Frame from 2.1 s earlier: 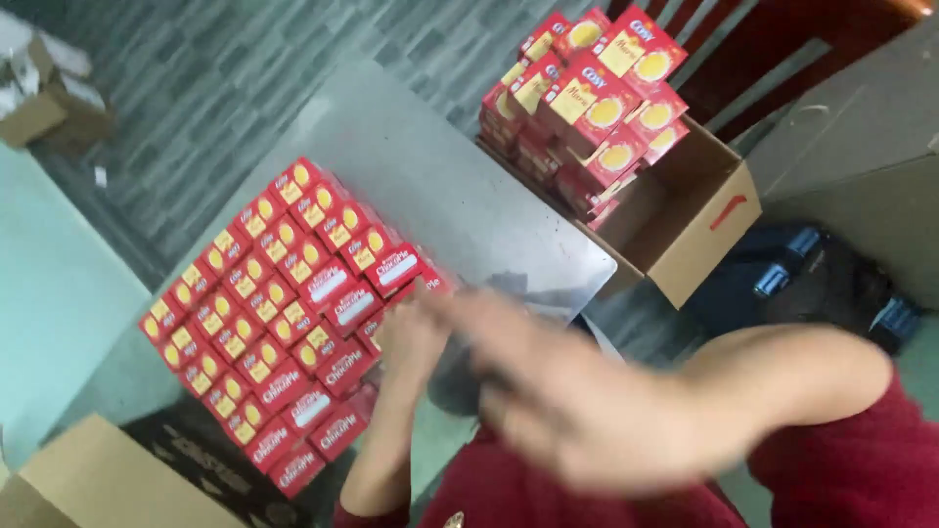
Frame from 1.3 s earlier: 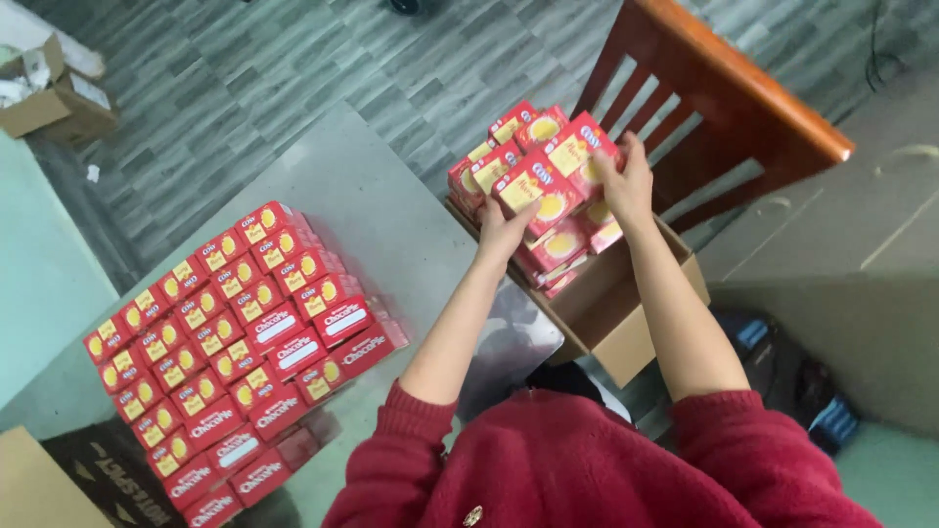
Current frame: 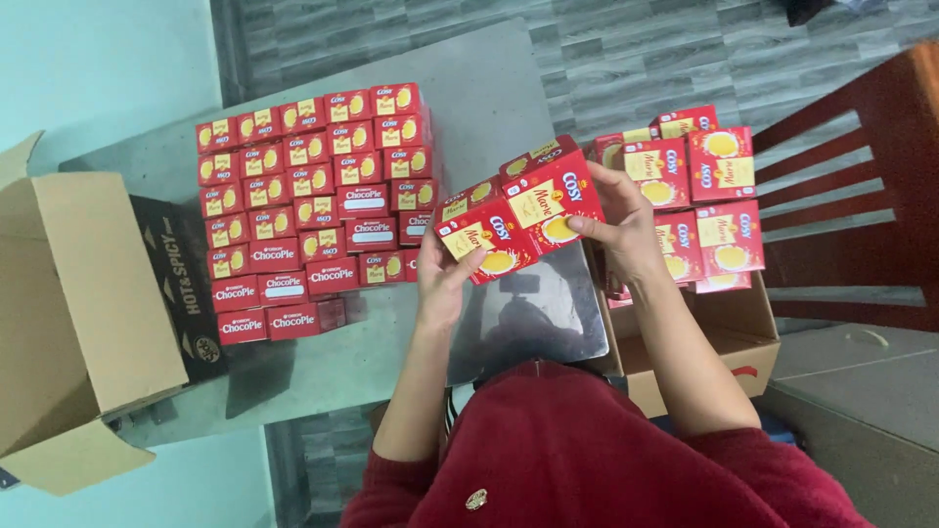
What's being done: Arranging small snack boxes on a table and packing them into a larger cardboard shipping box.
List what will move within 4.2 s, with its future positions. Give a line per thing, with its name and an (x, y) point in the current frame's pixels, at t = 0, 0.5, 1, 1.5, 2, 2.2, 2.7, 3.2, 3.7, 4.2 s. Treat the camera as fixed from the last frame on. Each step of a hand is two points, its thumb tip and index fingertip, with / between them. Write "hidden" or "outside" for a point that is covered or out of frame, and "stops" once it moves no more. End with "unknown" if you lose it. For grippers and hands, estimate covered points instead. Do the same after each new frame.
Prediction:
pair of red Cosy Marie biscuit boxes: (516, 214) (393, 176) (331, 107) (345, 103) (332, 108) (342, 107) (411, 71) (487, 92) (480, 101) (466, 93)
left hand: (486, 255)/(451, 213) (362, 185)/(358, 178) (305, 124)/(300, 111) (332, 126)/(304, 94) (326, 146)/(279, 91) (330, 145)/(289, 86) (388, 110)/(360, 44) (454, 110)/(455, 62) (458, 128)/(447, 94) (474, 127)/(463, 67)
right hand: (564, 225)/(588, 167) (457, 210)/(474, 147) (365, 142)/(397, 98) (381, 149)/(415, 106) (388, 143)/(395, 81) (392, 144)/(399, 83) (451, 111)/(472, 48) (512, 131)/(539, 83) (506, 126)/(529, 76) (504, 134)/(543, 75)

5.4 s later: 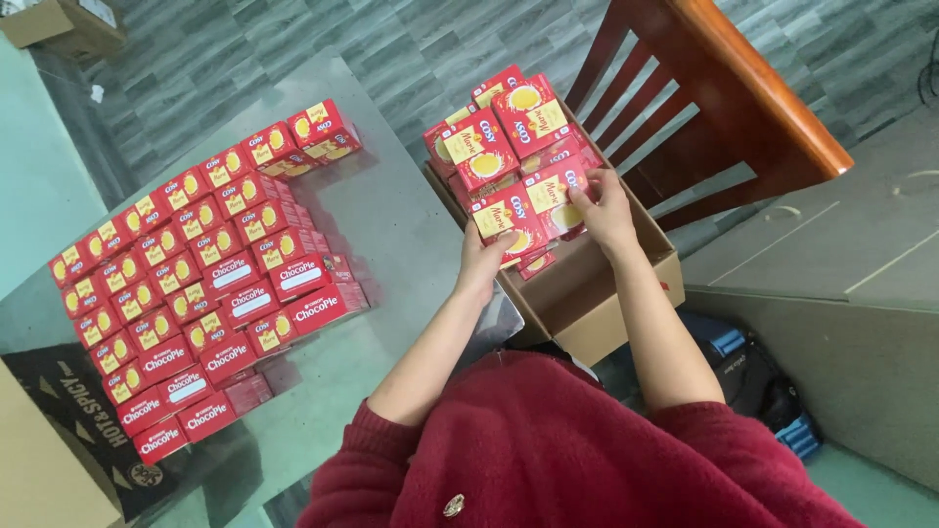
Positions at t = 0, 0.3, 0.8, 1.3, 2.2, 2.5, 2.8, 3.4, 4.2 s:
pair of red Cosy Marie biscuit boxes: (534, 207) (535, 209) (516, 201) (382, 239) outside outside outside outside outside
left hand: (523, 234)/(487, 215) (526, 238)/(483, 213) (502, 233)/(452, 199) (384, 288)/(305, 247) (37, 456)/outside outside outside outside outside
right hand: (562, 191)/(577, 175) (565, 193)/(581, 175) (553, 191)/(575, 153) (436, 253)/(442, 163) (45, 409)/outside outside outside outside outside

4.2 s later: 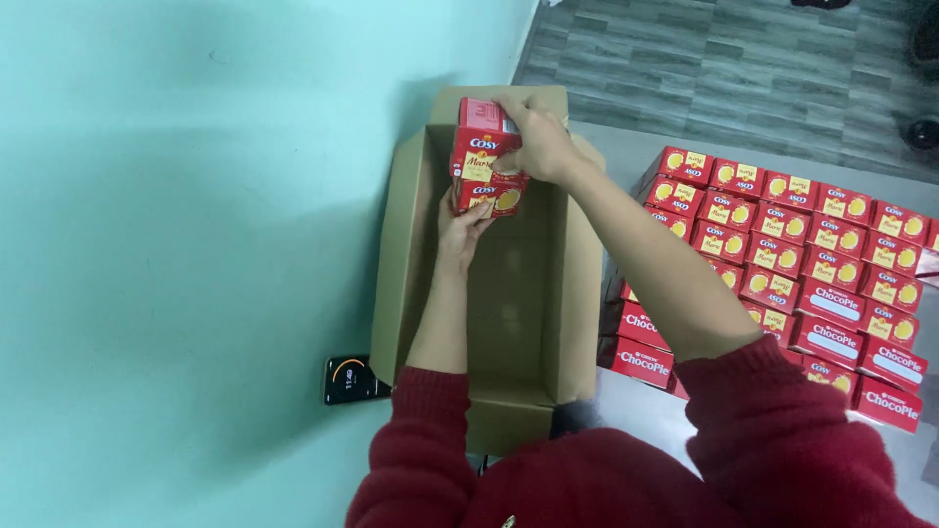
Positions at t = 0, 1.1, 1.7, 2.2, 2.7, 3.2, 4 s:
pair of red Cosy Marie biscuit boxes: (487, 161) (482, 191) (480, 189) (483, 191) (477, 190) (501, 196) (511, 197)
left hand: (488, 203)/(463, 184) (480, 208)/(462, 217) (476, 213)/(472, 220) (480, 205)/(476, 218) (478, 211)/(464, 222) (480, 212)/(476, 225) (483, 197)/(477, 183)
right hand: (495, 170)/(494, 105) (510, 193)/(495, 159) (506, 195)/(499, 153) (504, 199)/(503, 159) (489, 202)/(487, 165) (532, 195)/(540, 172) (536, 211)/(547, 189)

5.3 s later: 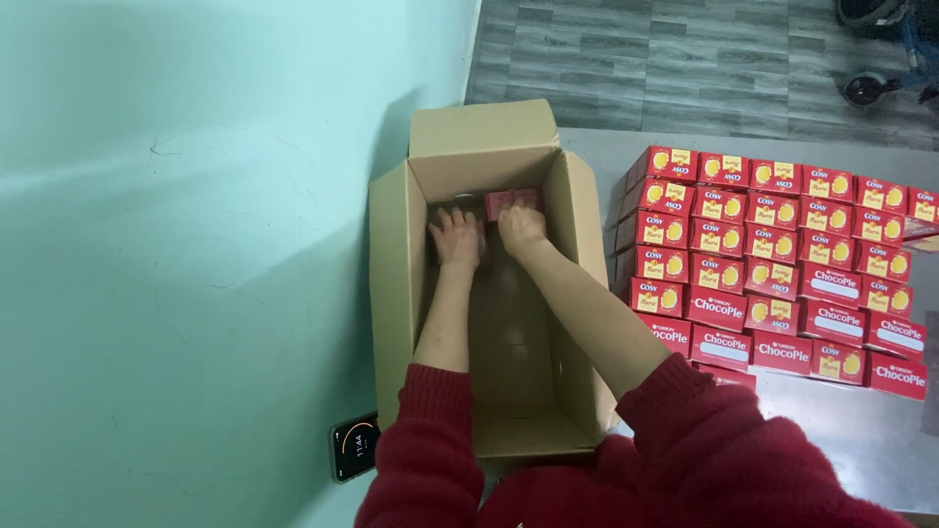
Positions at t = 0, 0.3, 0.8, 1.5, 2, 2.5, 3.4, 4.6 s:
left hand: (468, 256)/(465, 218) (464, 264)/(469, 229) (457, 253)/(465, 215) (457, 225)/(451, 204) (448, 221)/(438, 203) (454, 235)/(453, 227) (451, 262)/(446, 227) outside
right hand: (514, 230)/(516, 213) (508, 232)/(513, 234) (500, 235)/(500, 211) (509, 237)/(499, 208) (537, 236)/(521, 210) (530, 282)/(524, 267) (531, 305)/(536, 306) outside

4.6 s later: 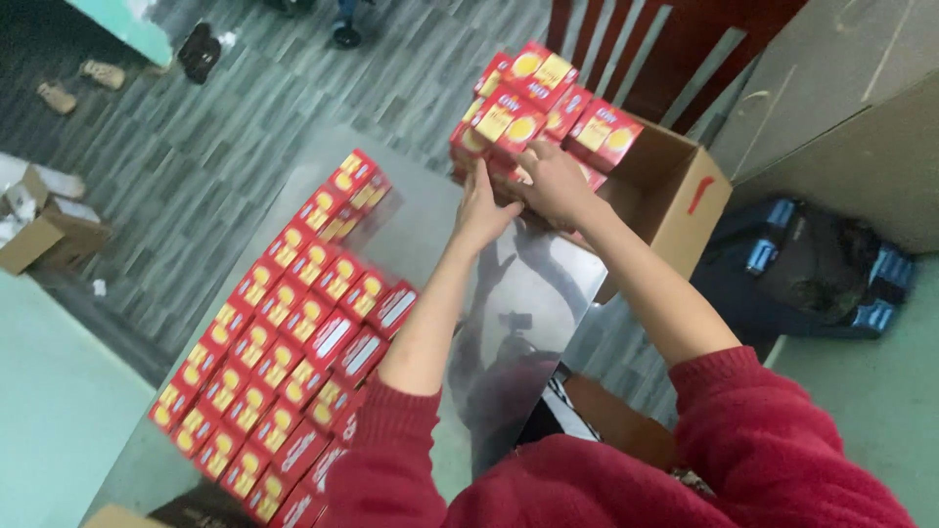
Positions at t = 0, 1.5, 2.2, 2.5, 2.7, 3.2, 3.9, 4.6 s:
pair of red Cosy Marie biscuit boxes: (524, 100) (514, 127) (362, 246) (200, 415) outside outside outside outside
left hand: (518, 206)/(482, 165) (497, 164)/(478, 113) (363, 290)/(264, 318) (214, 456)/(61, 469) outside outside outside outside
right hand: (515, 190)/(511, 157) (529, 134)/(534, 89) (412, 253)/(395, 180) (275, 399)/(227, 307) (190, 525)/(71, 458) outside outside outside

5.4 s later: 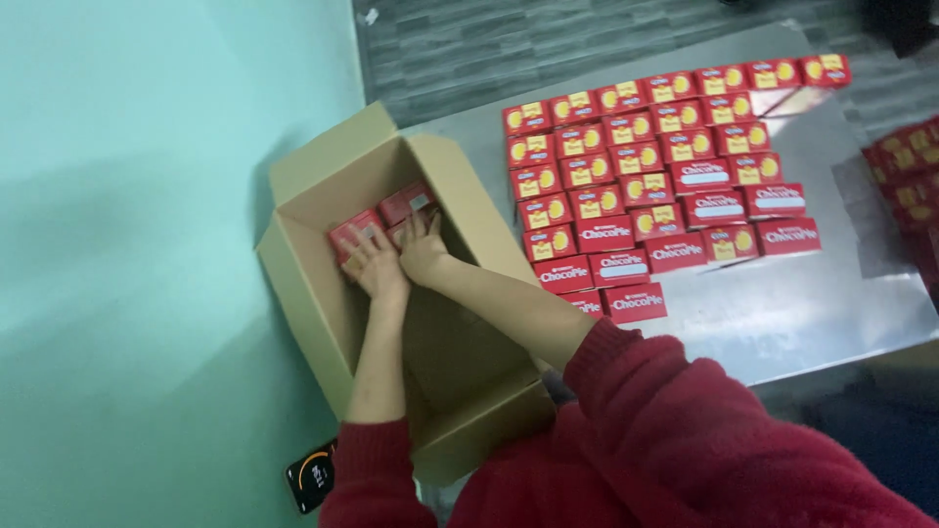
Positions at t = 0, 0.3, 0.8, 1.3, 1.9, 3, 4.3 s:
pair of red Cosy Marie biscuit boxes: (387, 232) (395, 242) (411, 263) stops
left hand: (373, 246)/(369, 219) (398, 262)/(382, 240) (593, 214)/(589, 156) (868, 220)/(869, 185) outside/(899, 251) outside (832, 138)/(776, 100)
right hand: (406, 244)/(402, 230) (407, 252)/(406, 241) (584, 229)/(594, 203) (874, 218)/(893, 187) outside outside (871, 201)/(898, 93)

